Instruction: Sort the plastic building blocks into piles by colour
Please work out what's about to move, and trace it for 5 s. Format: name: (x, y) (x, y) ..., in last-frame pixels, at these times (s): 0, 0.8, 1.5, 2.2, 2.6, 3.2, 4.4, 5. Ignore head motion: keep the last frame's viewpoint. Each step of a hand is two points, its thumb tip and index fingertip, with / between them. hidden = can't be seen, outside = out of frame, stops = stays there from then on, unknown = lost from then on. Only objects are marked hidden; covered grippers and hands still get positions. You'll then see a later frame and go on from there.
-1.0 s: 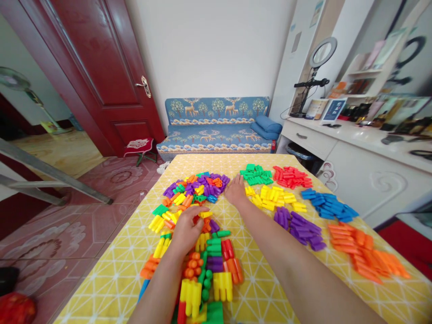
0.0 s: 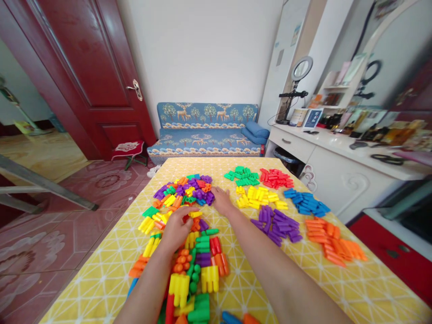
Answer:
purple block: (204, 225) (213, 220) (216, 228) (218, 232) (215, 229) (274, 216) hidden hidden
purple three-tube block: hidden hidden hidden (212, 232) (209, 226) (209, 223) (218, 230) (242, 218)
left hand: (190, 219)/(199, 210) (205, 224)/(208, 216) (208, 224)/(208, 221) (211, 233)/(213, 223) (208, 232)/(211, 227) (203, 227)/(206, 224) (209, 233)/(211, 228) (208, 229)/(209, 225)
right hand: (214, 199)/(208, 189) (210, 226)/(206, 212) (215, 230)/(212, 218) (212, 234)/(213, 232) (213, 231)/(213, 222) (269, 209)/(266, 209) (219, 233)/(214, 222) (243, 218)/(240, 207)

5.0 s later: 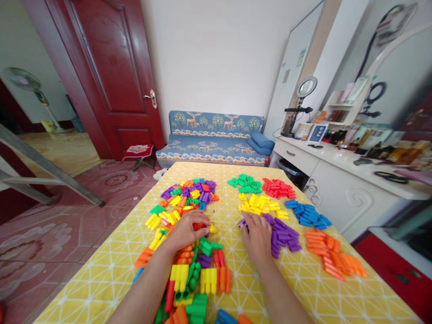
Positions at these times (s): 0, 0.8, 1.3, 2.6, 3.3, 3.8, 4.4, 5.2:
green multi-tube block: (205, 247) (205, 247) (205, 247) (205, 247) (204, 245) (212, 238) (225, 198) (232, 185)
right hand: (244, 224)/(241, 213) (243, 230)/(244, 225) (229, 231)/(231, 213) (262, 214)/(287, 211) (207, 257)/(203, 239) (212, 242)/(208, 237) (225, 203)/(227, 193) (220, 196)/(230, 187)

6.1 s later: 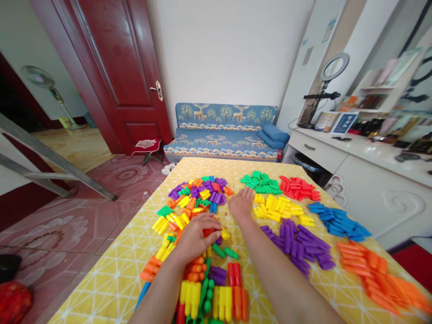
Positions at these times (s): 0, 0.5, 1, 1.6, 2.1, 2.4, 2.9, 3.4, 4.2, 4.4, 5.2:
yellow single-tube block: (225, 234) (225, 234) (226, 234) (238, 220) (250, 202) hidden hidden hidden hidden hidden hidden
small purple block: hidden (218, 239) (218, 239) (218, 239) (218, 239) (218, 239) (218, 239) (218, 239) (218, 239) (218, 239) (264, 221)
left hand: (221, 233)/(224, 232) (217, 228)/(223, 227) (217, 229)/(223, 226) (217, 229)/(223, 226) (217, 229)/(223, 227) (218, 229)/(222, 227) (218, 229)/(223, 226) (209, 236)/(219, 241) (222, 239)/(214, 247) (220, 230)/(220, 235) (217, 229)/(222, 226)
right hand: (234, 197)/(244, 189) (224, 217)/(224, 209) (225, 237)/(219, 230) (228, 230)/(224, 224) (225, 215)/(228, 201) (233, 202)/(243, 195) (237, 213)/(236, 204) (241, 258)/(229, 244) (239, 257)/(224, 253) (230, 249)/(222, 227) (266, 225)/(263, 215)

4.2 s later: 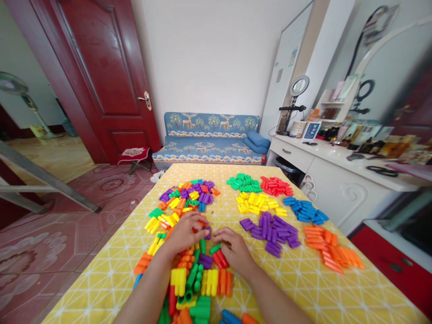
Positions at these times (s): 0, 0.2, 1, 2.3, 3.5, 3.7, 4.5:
small purple block: (207, 232) (207, 232) (244, 213) (263, 224) (258, 231) hidden hidden
left hand: (210, 232)/(202, 241) (208, 224)/(208, 230) (205, 224)/(209, 221) stops
right hand: (225, 247)/(211, 244) (217, 241)/(210, 222) (246, 216)/(245, 209) (260, 225)/(253, 221) (259, 218)/(261, 219) (246, 233)/(248, 230) (228, 243)/(229, 240)

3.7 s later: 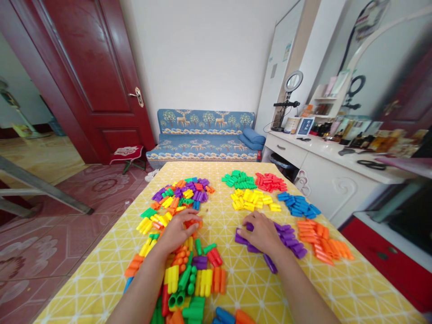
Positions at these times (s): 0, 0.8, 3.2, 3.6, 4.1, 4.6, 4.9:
green single-tube block: (210, 248) (210, 248) (210, 248) (210, 248) (203, 250) (218, 211) (217, 207)
green single-tube block: (198, 247) (198, 247) (198, 247) (198, 247) (196, 251) (214, 213) (214, 209)
red two-tube block: (215, 257) (215, 257) (269, 180) hidden hidden hidden hidden
right hand: (241, 230)/(243, 227) (223, 240)/(223, 237) (261, 178)/(262, 173) (210, 251)/(192, 251) (207, 252)/(196, 248) (216, 217)/(216, 212) (221, 212)/(217, 208)

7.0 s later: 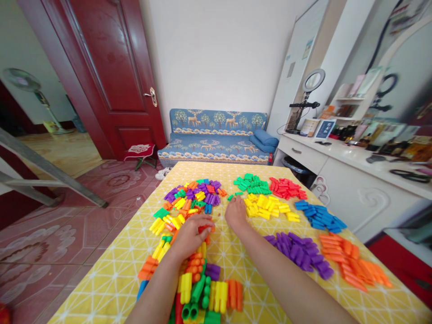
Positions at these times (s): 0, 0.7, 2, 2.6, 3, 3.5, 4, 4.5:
purple block: (213, 271) (213, 271) (213, 271) (213, 267) (216, 270) (256, 234) hidden hidden
orange two-tube block: (235, 294) (235, 294) (235, 294) (235, 294) (235, 294) (235, 294) (235, 294) (231, 277)

